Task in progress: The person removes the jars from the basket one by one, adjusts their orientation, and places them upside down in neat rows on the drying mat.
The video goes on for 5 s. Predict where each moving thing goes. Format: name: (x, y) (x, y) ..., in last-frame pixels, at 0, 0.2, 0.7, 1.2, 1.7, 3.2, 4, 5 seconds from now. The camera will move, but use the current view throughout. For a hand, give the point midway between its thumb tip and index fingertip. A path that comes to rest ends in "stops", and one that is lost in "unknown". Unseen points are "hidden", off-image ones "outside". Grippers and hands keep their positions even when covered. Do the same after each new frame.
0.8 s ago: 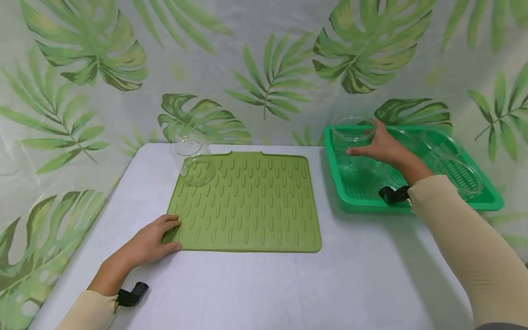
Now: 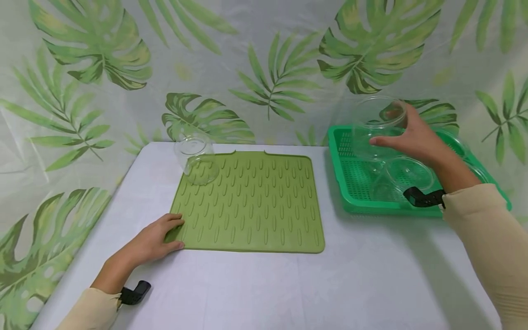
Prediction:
clear plastic jar: (376, 127) (385, 127) (390, 124) (373, 121) (355, 121) (304, 158) (306, 158) (301, 159)
right hand: (385, 119) (392, 118) (397, 114) (379, 114) (360, 117) (304, 158) (307, 157) (303, 159)

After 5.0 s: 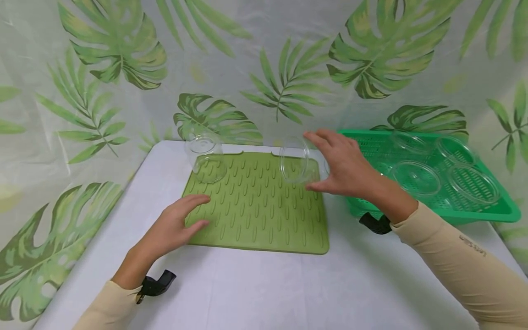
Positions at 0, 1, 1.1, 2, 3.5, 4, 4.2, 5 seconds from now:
clear plastic jar: (308, 160) (303, 162) (302, 162) (292, 167) (289, 172) (289, 172) (292, 171) (298, 163)
left hand: (213, 209) (254, 171) (259, 168) (282, 166) (284, 171) (279, 171) (276, 170) (276, 159)

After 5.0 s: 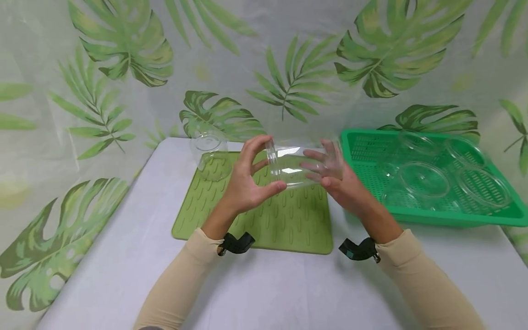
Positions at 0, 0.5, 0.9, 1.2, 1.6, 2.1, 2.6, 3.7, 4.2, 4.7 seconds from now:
clear plastic jar: (304, 163) (305, 160) (307, 165) (309, 166) (312, 163) (322, 166) (332, 166) (332, 167) (327, 163) (310, 158)
left hand: (281, 159) (281, 158) (283, 167) (288, 170) (280, 173) (243, 195) (212, 207) (206, 218) stops
right hand: (321, 157) (324, 154) (331, 151) (332, 153) (331, 153) (338, 158) (346, 159) (345, 160) (338, 156) (322, 151)

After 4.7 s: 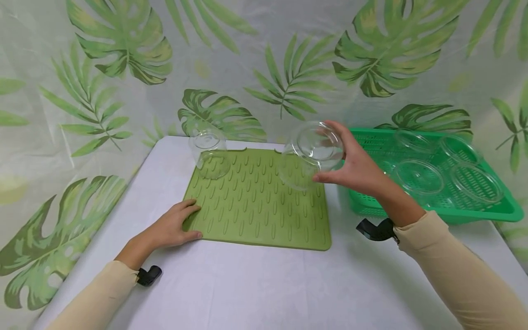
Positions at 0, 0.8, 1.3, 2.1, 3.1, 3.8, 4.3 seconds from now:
clear plastic jar: (309, 156) (283, 151) (272, 150) (260, 152) (253, 155) stops
right hand: (321, 149) (293, 143) (280, 141) (268, 139) (260, 146) stops

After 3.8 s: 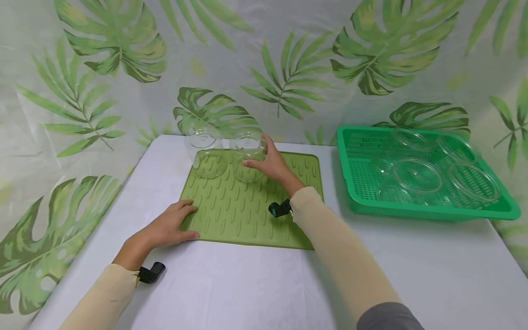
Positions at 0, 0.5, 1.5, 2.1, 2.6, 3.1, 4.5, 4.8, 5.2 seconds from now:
right hand: (257, 147) (257, 148) (274, 142) (345, 144) (394, 158) (415, 161) (412, 177) stops

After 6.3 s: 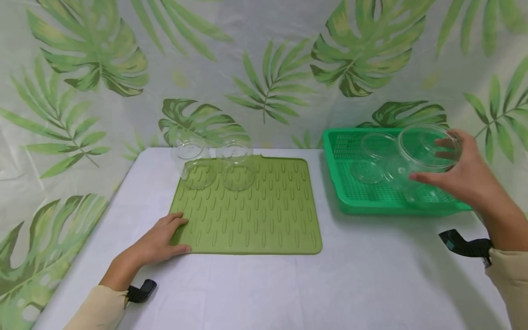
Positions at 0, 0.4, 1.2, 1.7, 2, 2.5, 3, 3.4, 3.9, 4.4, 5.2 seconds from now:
clear plastic jar: (420, 159) (423, 153) (409, 145) (405, 140) (405, 139) (393, 139) (375, 135) (356, 135) (336, 139) (310, 152) (299, 160)
right hand: (429, 150) (431, 145) (416, 141) (409, 134) (411, 134) (398, 134) (381, 134) (361, 137) (337, 139) (306, 151) (296, 160)

